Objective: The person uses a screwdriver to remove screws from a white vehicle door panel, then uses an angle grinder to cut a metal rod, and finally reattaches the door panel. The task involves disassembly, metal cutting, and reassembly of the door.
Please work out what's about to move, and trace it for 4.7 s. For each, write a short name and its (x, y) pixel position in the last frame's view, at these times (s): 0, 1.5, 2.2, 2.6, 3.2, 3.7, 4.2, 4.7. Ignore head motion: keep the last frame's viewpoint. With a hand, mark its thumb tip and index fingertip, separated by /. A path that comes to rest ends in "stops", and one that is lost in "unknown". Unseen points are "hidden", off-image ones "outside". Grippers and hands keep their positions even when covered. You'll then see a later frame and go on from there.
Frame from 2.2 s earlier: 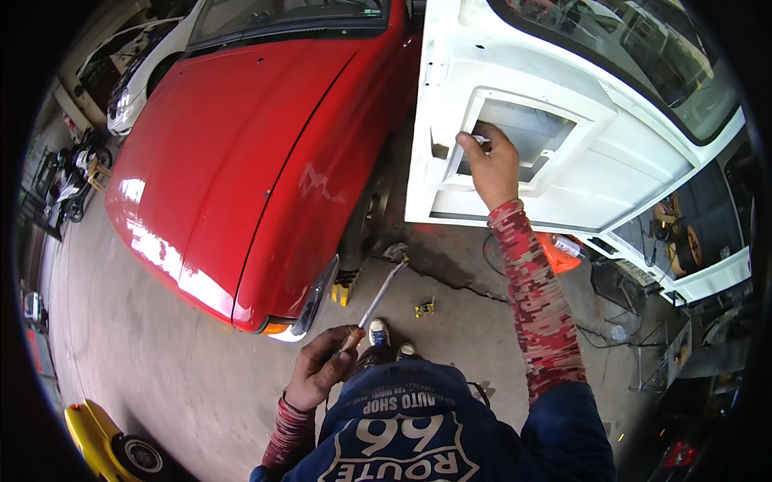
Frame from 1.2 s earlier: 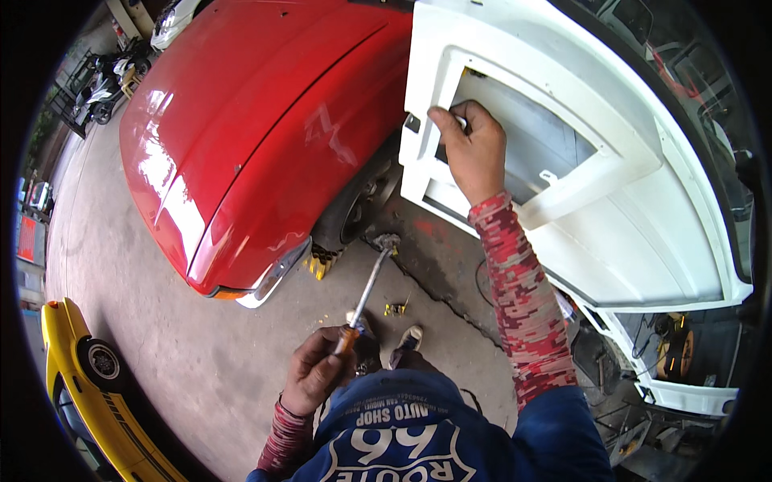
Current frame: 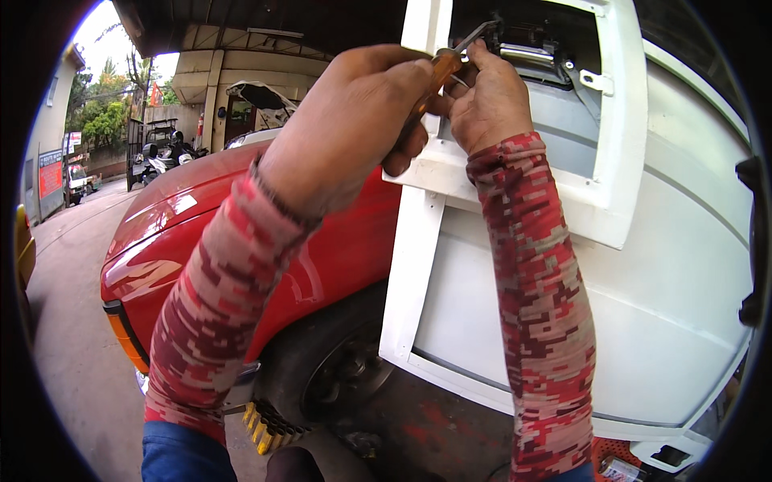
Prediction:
left hand: (427, 65)/(450, 83) (440, 17)/(442, 38) (425, 12)/outside (402, 22)/(421, 12) (414, 10)/(409, 7) (422, 5)/outside outside outside
right hand: (482, 48)/(460, 48) (513, 33)/(523, 31) (513, 35)/(524, 33) (520, 34)/(530, 33) (516, 26)/(529, 26) stops

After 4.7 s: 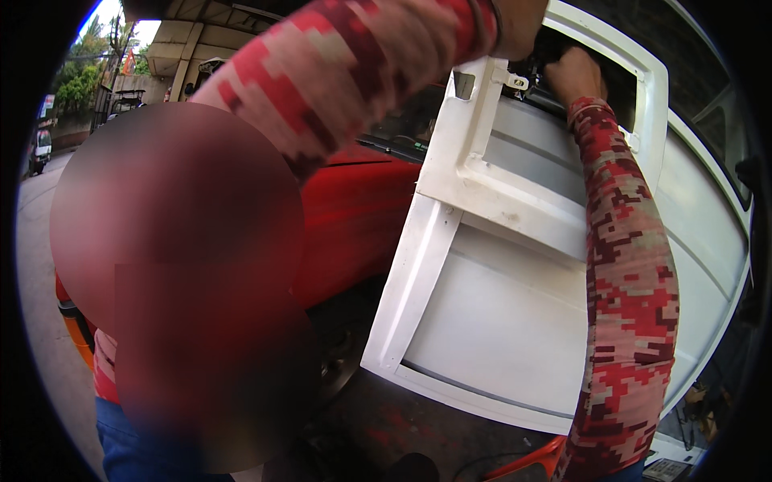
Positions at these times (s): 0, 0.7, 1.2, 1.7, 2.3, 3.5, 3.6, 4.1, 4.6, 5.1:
orange-handled forked screwdriver: hidden hidden hidden hidden (399, 45) (486, 106) (491, 118) (526, 59) hidden hidden
left hand: (512, 28)/(493, 21) (499, 30)/(495, 26) (511, 28)/(496, 31) (511, 50)/(494, 40) (389, 45)/(379, 68) (456, 128)/(464, 86) (456, 141)/(465, 97) (522, 54)/(490, 55) (529, 46)/(506, 42) (520, 48)/(496, 39)
right hand: (553, 65)/(559, 62) (552, 63)/(554, 59) (548, 61)/(554, 59) (546, 61)/(553, 58) (551, 61)/(558, 61) (511, 208)/(532, 182) (506, 208)/(530, 181) (497, 195)/(522, 180) (500, 197)/(523, 179) (504, 195)/(526, 181)

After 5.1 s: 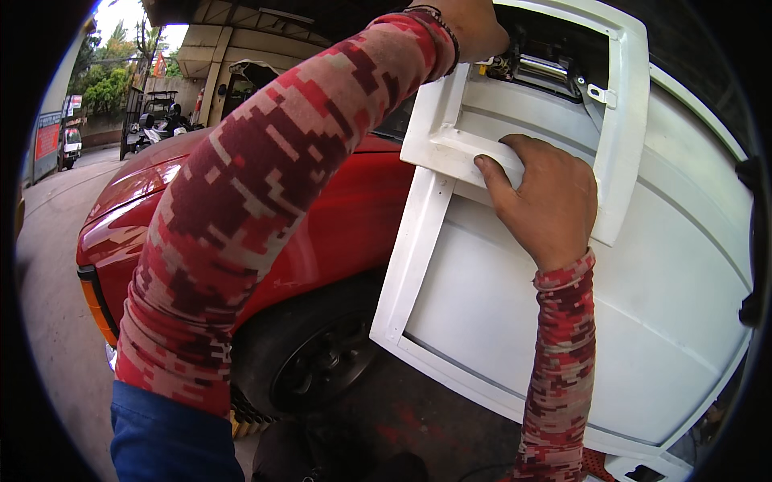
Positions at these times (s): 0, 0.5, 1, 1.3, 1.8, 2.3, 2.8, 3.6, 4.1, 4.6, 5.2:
left hand: (492, 27)/(474, 23) (494, 39)/(475, 34) (493, 43)/(482, 41) (493, 50)/(483, 49) (492, 64)/(482, 52) (495, 43)/(483, 45) (492, 48)/(483, 47) (492, 50)/(482, 52) (495, 41)/(484, 41) (506, 47)/(494, 44) (487, 69)/(475, 61)
right hand: (488, 160)/(512, 149) (488, 160)/(516, 148) (492, 160)/(519, 144) (492, 160)/(519, 144) (494, 161)/(519, 144) (492, 161)/(518, 144) (493, 162)/(520, 143) (493, 161)/(520, 144) (492, 157)/(522, 145) (503, 68)/(518, 75) (502, 105)/(509, 115)

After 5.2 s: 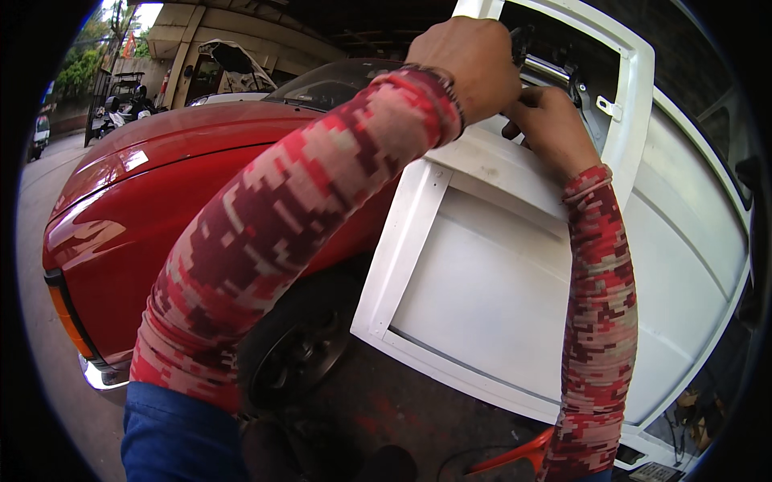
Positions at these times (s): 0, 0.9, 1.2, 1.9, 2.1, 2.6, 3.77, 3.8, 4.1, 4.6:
orange-handled forked screwdriver: hidden (272, 84) (234, 104) (219, 207) (245, 297) (487, 254) hidden hidden hidden hidden
left hand: (499, 66)/(485, 56) (266, 101)/(261, 92) (228, 116)/(221, 109) (204, 223)/(211, 227) (214, 328)/(229, 319) (412, 113)/(436, 119) (469, 139)/(458, 132) (467, 138)/(457, 132) (475, 132)/(459, 133) (482, 130)/(468, 124)
right hand: (503, 102)/(506, 111) (487, 120)/(499, 123) (485, 123)/(500, 127) (465, 187)/(465, 188) (444, 184)/(449, 179) (472, 153)/(450, 171) (478, 132)/(480, 140) (477, 135)/(478, 142) (472, 139)/(473, 146) (477, 124)/(479, 133)

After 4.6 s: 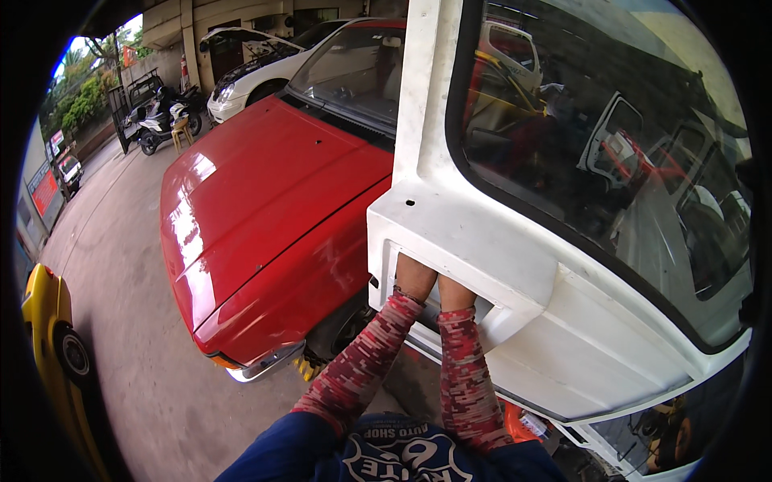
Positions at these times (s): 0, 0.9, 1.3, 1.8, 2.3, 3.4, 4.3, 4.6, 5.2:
orange-handled forked screwdriver: hidden hidden hidden hidden hidden (303, 199) hidden hidden (370, 171)
left hand: (439, 251)/(435, 233) (452, 273)/(453, 251) (456, 275)/(460, 251) (455, 281)/(459, 254) (436, 288)/(437, 264) (248, 203)/(231, 162) (432, 166)/(451, 148) (410, 189)/(418, 170) (302, 150)/(345, 139)
right hand: (433, 254)/(441, 244) (443, 261)/(455, 249) (452, 264)/(460, 253) (449, 263)/(457, 253) (445, 279)/(452, 266) (441, 255)/(459, 242) (441, 247)/(459, 236) (439, 250)/(458, 240) (438, 257)/(454, 245)

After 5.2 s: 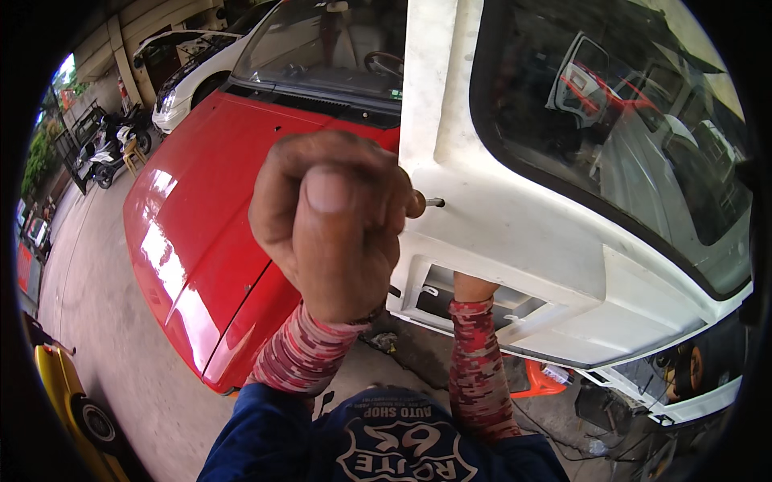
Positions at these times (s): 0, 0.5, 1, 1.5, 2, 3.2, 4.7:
orange-handled forked screwdriver: (417, 204) (413, 202) (388, 204) (365, 212) hidden hidden hidden
left hand: (288, 188)/(358, 151) (307, 165)/(365, 154) (267, 205)/(347, 186) (286, 202)/(341, 185) (336, 177)/(368, 177) (317, 166)/(365, 181) (328, 166)/(373, 194)
right hand: (452, 242)/(468, 226) (454, 240)/(472, 223) (454, 242)/(475, 225) (465, 236)/(482, 221) (462, 236)/(481, 219) (459, 239)/(478, 221) (468, 231)/(490, 215)

